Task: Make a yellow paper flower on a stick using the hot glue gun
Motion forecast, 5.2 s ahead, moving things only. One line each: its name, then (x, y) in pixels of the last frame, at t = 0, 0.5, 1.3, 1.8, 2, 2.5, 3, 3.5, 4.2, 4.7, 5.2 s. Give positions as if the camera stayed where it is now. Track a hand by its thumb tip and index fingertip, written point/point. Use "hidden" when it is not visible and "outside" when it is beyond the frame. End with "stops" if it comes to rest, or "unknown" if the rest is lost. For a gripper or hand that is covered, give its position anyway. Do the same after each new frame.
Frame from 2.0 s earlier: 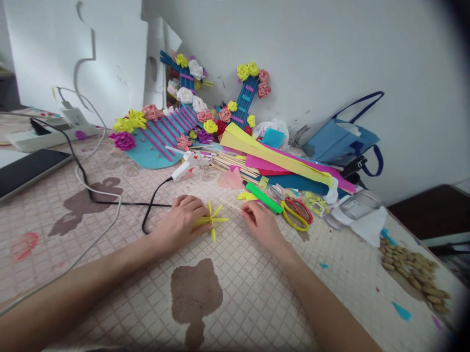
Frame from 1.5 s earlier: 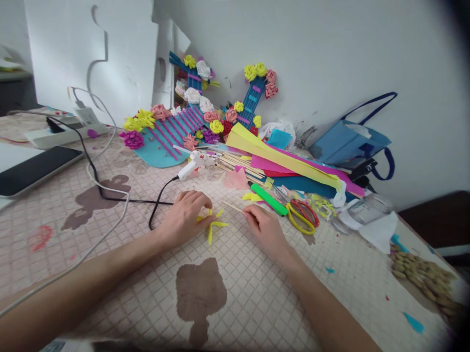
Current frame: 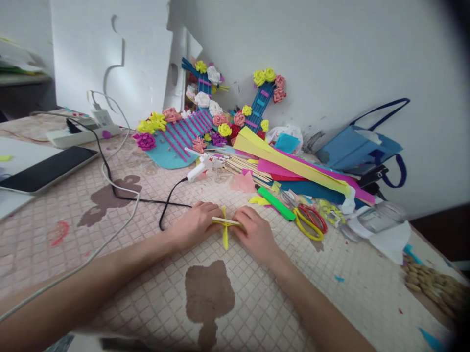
thin wooden stick: (242, 225) (244, 227) (254, 243) (254, 245) (255, 245) (255, 246) (249, 246) (248, 248) (246, 249) (246, 249) (250, 252)
left hand: (223, 225)/(220, 227) (222, 225)/(220, 225) (216, 245)/(224, 237) (219, 246)/(226, 243) (220, 244)/(224, 245) (221, 242)/(225, 244) (222, 243)/(225, 244) (222, 243)/(223, 244) (223, 243)/(224, 240) (221, 241)/(223, 242) (223, 239)/(222, 244)
right hand: (233, 226)/(232, 227) (234, 228)/(232, 226) (236, 244)/(233, 246) (235, 245)/(233, 247) (234, 245)/(233, 248) (233, 246)/(233, 249) (232, 249)/(229, 244) (229, 248)/(227, 244) (228, 246)/(227, 249) (231, 246)/(227, 247) (232, 246)/(229, 247)

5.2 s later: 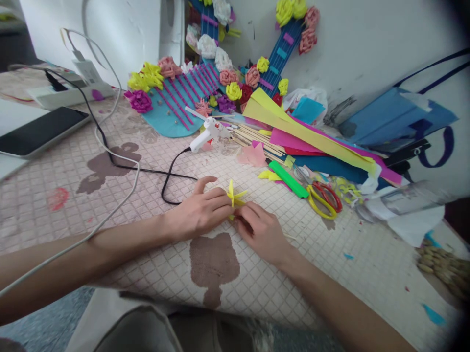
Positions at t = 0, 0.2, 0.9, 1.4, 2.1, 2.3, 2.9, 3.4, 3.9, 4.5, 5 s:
thin wooden stick: (257, 226) (257, 225) (259, 224) (259, 223) (261, 222) (261, 223) (262, 219) (263, 216) (260, 213) stops
left hand: (229, 212)/(228, 217) (229, 211)/(229, 216) (230, 213)/(229, 214) (229, 212)/(231, 213) (231, 210)/(231, 212) (230, 210)/(230, 212) (230, 208)/(233, 210) (229, 206)/(230, 209) (230, 206)/(228, 210) (227, 207)/(224, 209) (224, 208)/(220, 211)
right hand: (238, 219)/(235, 221) (238, 218)/(234, 219) (238, 218)/(235, 220) (238, 217)/(235, 219) (238, 216)/(236, 218) (239, 215)/(236, 218) (240, 213)/(237, 212) (242, 212)/(238, 213) (239, 210)/(237, 212) (239, 213)/(235, 211) (233, 211)/(233, 214)

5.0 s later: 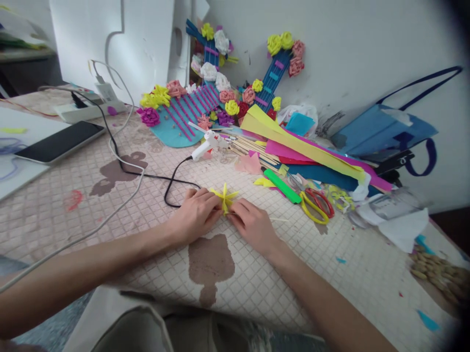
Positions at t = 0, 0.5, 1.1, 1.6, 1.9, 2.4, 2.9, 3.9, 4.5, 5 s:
yellow paper flower: (225, 198) (224, 199) (225, 201) (224, 203) (223, 205) (223, 208) (223, 209) (222, 211) (223, 211) (218, 212)
thin wooden stick: (253, 215) (253, 216) (252, 218) (249, 218) (249, 219) (249, 215) (247, 215) (248, 215) (251, 219) (268, 195)
right hand: (229, 214)/(229, 217) (230, 215)/(230, 218) (231, 215)/(229, 216) (230, 214)/(225, 217) (229, 216)/(225, 217) (230, 214)/(226, 218) (231, 214)/(228, 218) (228, 215)/(226, 219) (252, 219)/(250, 223) (271, 196)/(269, 193)

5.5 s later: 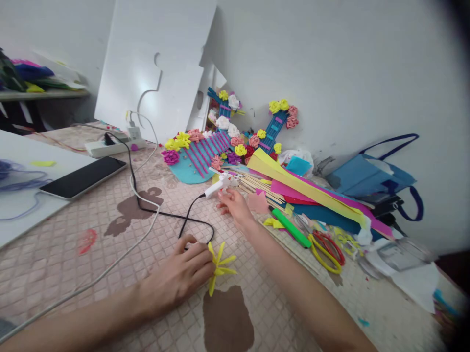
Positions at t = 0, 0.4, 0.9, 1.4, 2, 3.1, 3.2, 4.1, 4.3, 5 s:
yellow paper flower: (217, 268) (213, 270) (220, 270) (230, 269) (226, 272) stops
white hot glue gun: (222, 183) (244, 187) (286, 196) (340, 205) (283, 261) (268, 273) (268, 272) (274, 274) (276, 272) (274, 216)
left hand: (212, 272)/(212, 277) (209, 273)/(209, 278) (211, 273)/(217, 274) (217, 275)/(227, 277) (220, 274)/(222, 276) (218, 272)/(223, 276) (218, 272)/(224, 276) (221, 272)/(222, 274) (222, 272)/(221, 273) (225, 272)/(219, 276)

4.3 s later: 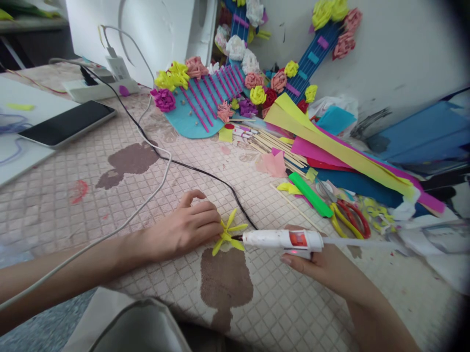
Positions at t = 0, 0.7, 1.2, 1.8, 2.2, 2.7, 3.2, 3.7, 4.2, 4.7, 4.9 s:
white hot glue gun: (287, 241) (293, 178) (250, 144) (260, 144) (255, 146) stops
left hand: (221, 235)/(221, 235) (225, 235)/(218, 238) (224, 234)/(217, 238) (225, 235)/(217, 240) (225, 235)/(217, 240) (225, 235)/(217, 240) (225, 236)/(217, 239) (225, 235)/(218, 239) (223, 237)/(219, 238) (224, 234)/(228, 219) (224, 231)/(229, 216)
right hand: (280, 255)/(283, 252) (284, 191)/(282, 200) (248, 156)/(248, 152) (257, 163)/(260, 153) (253, 169)/(254, 166) (249, 161)/(254, 165) (250, 159)/(251, 164) (259, 176)/(259, 162) (234, 237)/(233, 207) stops

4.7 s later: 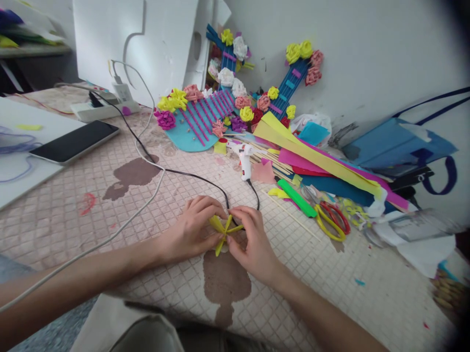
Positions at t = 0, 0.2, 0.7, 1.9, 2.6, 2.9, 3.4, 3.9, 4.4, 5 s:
yellow paper flower: (225, 233) (225, 231) (224, 234) (229, 219) (222, 219) (223, 221) (224, 220) (220, 222) stops
thin wooden stick: (292, 217) (292, 217) (292, 217) (292, 213) (269, 218) (265, 221) (265, 219) (248, 242) stops
left hand: (223, 234)/(226, 221) (223, 232)/(227, 219) (214, 219)/(220, 211) (225, 198)/(227, 199) (216, 210)/(216, 215) (217, 206)/(221, 210) (211, 224)/(208, 221) (210, 213)/(213, 216) (218, 231)/(213, 237) (211, 231)/(215, 238)
right hand: (232, 238)/(229, 212) (233, 238)/(228, 213) (239, 232)/(235, 211) (286, 205)/(285, 206) (257, 224)/(258, 221) (255, 227)/(257, 228) (260, 218)/(256, 221) (240, 244)/(231, 242) stops

